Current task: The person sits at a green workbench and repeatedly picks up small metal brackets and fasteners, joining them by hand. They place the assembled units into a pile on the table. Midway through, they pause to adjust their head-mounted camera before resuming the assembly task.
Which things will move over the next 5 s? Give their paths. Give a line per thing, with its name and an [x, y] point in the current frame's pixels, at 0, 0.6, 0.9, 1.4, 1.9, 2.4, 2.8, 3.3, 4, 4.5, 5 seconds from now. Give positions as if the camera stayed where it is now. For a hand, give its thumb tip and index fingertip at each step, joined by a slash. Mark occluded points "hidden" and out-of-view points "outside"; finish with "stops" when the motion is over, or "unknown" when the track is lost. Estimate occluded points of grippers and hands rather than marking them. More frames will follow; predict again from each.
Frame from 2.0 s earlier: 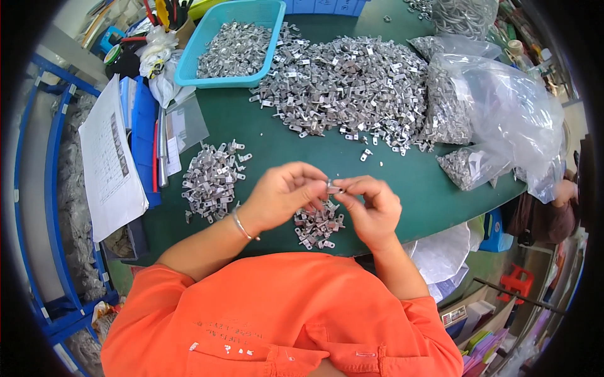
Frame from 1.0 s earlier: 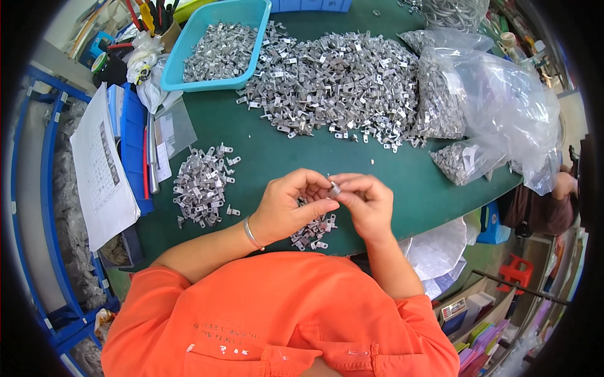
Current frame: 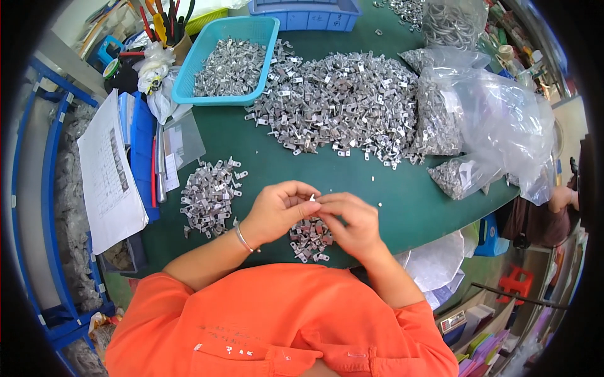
small metal bracket: hidden hidden [337, 176] [325, 200] [319, 211] hidden hidden hidden hidden hidden hidden
small metal bracket: hidden hidden hidden hidden hidden [343, 148] [346, 188] hidden hidden hidden hidden
small metal bracket: hidden hidden hidden hidden hidden hidden [355, 154] [356, 153] [352, 191] hidden hidden
left hand: [313, 206]/[318, 194] [228, 172]/[230, 167] [250, 171]/[250, 160] [317, 206]/[319, 196] [314, 224]/[317, 219] [312, 224]/[313, 219] [320, 204]/[326, 192] [311, 220]/[315, 219] [322, 208]/[324, 199] [309, 224]/[313, 221] [322, 212]/[323, 192]
right hand: [324, 210]/[321, 207] [343, 166]/[346, 162] [339, 175]/[339, 166] [330, 205]/[337, 190] [332, 220]/[331, 218] [350, 150]/[350, 144] [358, 182]/[349, 179] [361, 161]/[361, 154] [362, 188]/[354, 184] [340, 151]/[339, 144] [336, 200]/[339, 197]

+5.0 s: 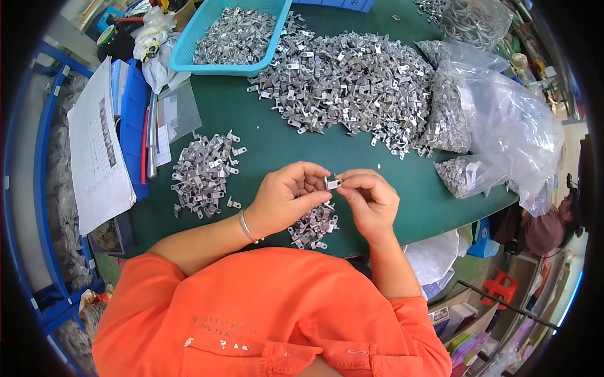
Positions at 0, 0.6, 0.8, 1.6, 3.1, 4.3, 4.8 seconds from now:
small metal bracket: hidden hidden [354, 139] [339, 190] hidden hidden hidden
small metal bracket: hidden hidden hidden hidden hidden [337, 178] [328, 195]
left hand: [323, 198]/[326, 176] [314, 211]/[317, 209] [314, 215]/[316, 211] [328, 195]/[333, 178] [313, 215]/[319, 211] [312, 190]/[315, 176] [318, 195]/[322, 189]
right hand: [340, 186]/[343, 183] [355, 138]/[356, 131] [354, 143]/[358, 138] [350, 190]/[358, 184] [331, 151]/[330, 141] [336, 185]/[343, 175] [332, 201]/[335, 190]

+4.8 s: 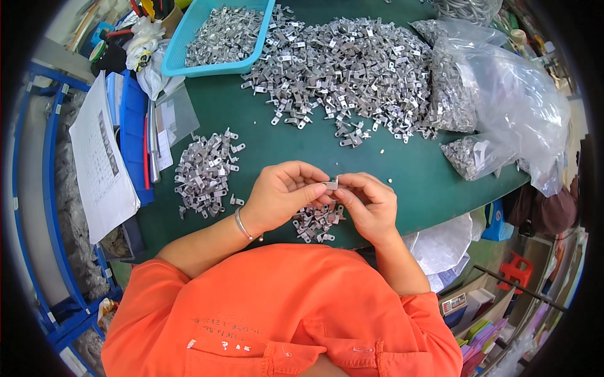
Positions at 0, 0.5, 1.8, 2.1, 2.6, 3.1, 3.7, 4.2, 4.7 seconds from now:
small metal bracket: [330, 185] [316, 183] hidden hidden hidden hidden hidden hidden hidden
small metal bracket: hidden hidden [354, 142] [351, 150] [337, 188] hidden hidden hidden hidden
small metal bracket: hidden hidden hidden hidden hidden [360, 135] [355, 144] [325, 185] hidden
left hand: [320, 186]/[324, 180] [308, 181]/[311, 175] [318, 204]/[319, 202] [314, 196]/[316, 190] [325, 190]/[332, 179] [220, 146]/[221, 143] [209, 144]/[209, 137] [318, 186]/[319, 180] [316, 179]/[319, 171]
right hand: [336, 191]/[337, 179] [357, 147]/[352, 140] [356, 159]/[360, 153] [354, 158]/[359, 151] [338, 192]/[350, 192] [374, 152]/[366, 140] [356, 155]/[361, 146] [341, 183]/[334, 175] [345, 154]/[350, 143]

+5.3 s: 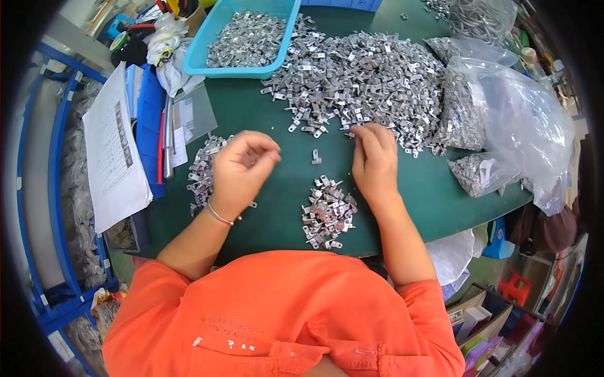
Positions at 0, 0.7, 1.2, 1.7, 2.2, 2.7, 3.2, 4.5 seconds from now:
small metal bracket: [316, 157] [331, 172] [338, 189] hidden hidden hidden hidden hidden
small metal bracket: hidden [367, 152] [367, 152] [368, 151] [352, 174] hidden hidden hidden
left hand: [275, 155]/[275, 150] [321, 170]/[327, 166] [322, 184]/[332, 184] [243, 137]/[249, 132] [235, 142]/[239, 133] [332, 199]/[336, 191] [332, 192]/[338, 183] [338, 185]/[340, 182]
right hand: [358, 143]/[355, 132] [362, 196]/[370, 189] [356, 202]/[367, 197] [371, 160]/[377, 154] [359, 180]/[363, 177] [371, 179]/[368, 178] [377, 164]/[372, 161] [351, 194]/[350, 187]

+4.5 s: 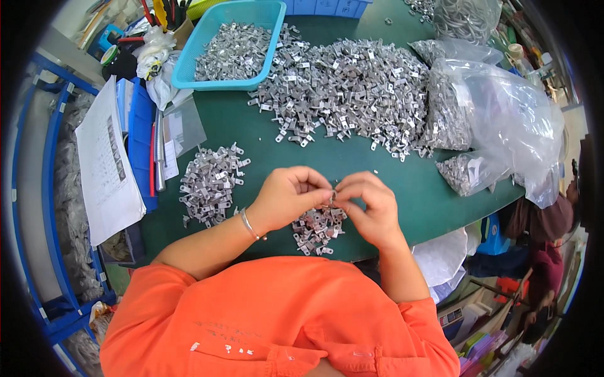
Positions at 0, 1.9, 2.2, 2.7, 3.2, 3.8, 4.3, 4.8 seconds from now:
small metal bracket: hidden [328, 165] [347, 176] [288, 197] hidden hidden hidden hidden
left hand: [327, 192]/[329, 189] [210, 167]/[214, 163] [215, 166]/[220, 163] [282, 205]/[282, 191] [217, 168]/[214, 165] [253, 172]/[252, 167] [294, 158]/[295, 155] [290, 154]/[286, 135]
right hand: [340, 200]/[339, 194] [327, 161]/[324, 155] [346, 174]/[342, 167] [300, 204]/[303, 200] [319, 131]/[309, 123] [312, 136]/[310, 127] [326, 168]/[326, 160] [330, 163]/[329, 154]

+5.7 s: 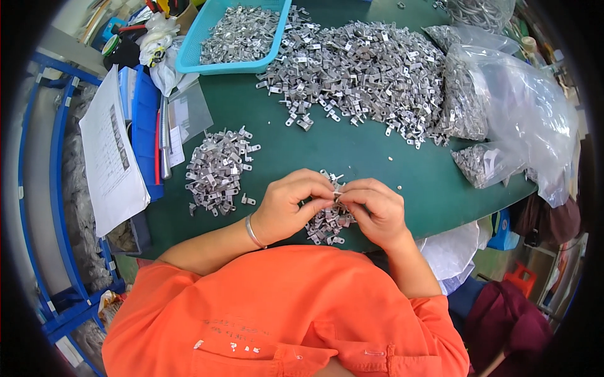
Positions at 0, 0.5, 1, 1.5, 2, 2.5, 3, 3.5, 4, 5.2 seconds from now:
small metal bracket: hidden [311, 122] [314, 121] [322, 168] hidden hidden hidden hidden hidden hidden
small metal bracket: hidden hidden [303, 125] [303, 125] [302, 126] [298, 174] hidden hidden hidden hidden
small metal bracket: hidden [291, 120] [291, 120] [291, 120] [291, 120] [291, 120] [302, 129] [331, 160] [349, 165] [293, 178]
left hand: [327, 202]/[329, 195] [317, 208]/[322, 204] [311, 190]/[312, 186] [313, 172]/[317, 162] [218, 160]/[218, 150] [288, 167]/[289, 162] [209, 150]/[208, 146] [228, 138]/[226, 129] [328, 157]/[327, 147] [283, 185]/[286, 177]
right hand: [348, 199]/[344, 195] [325, 126]/[322, 121] [323, 125]/[320, 119] [334, 166]/[327, 164] [309, 136]/[310, 124] [313, 175]/[302, 166] [307, 128]/[304, 121] [333, 159]/[322, 153] [352, 163]/[344, 153] [438, 225]/[437, 218]

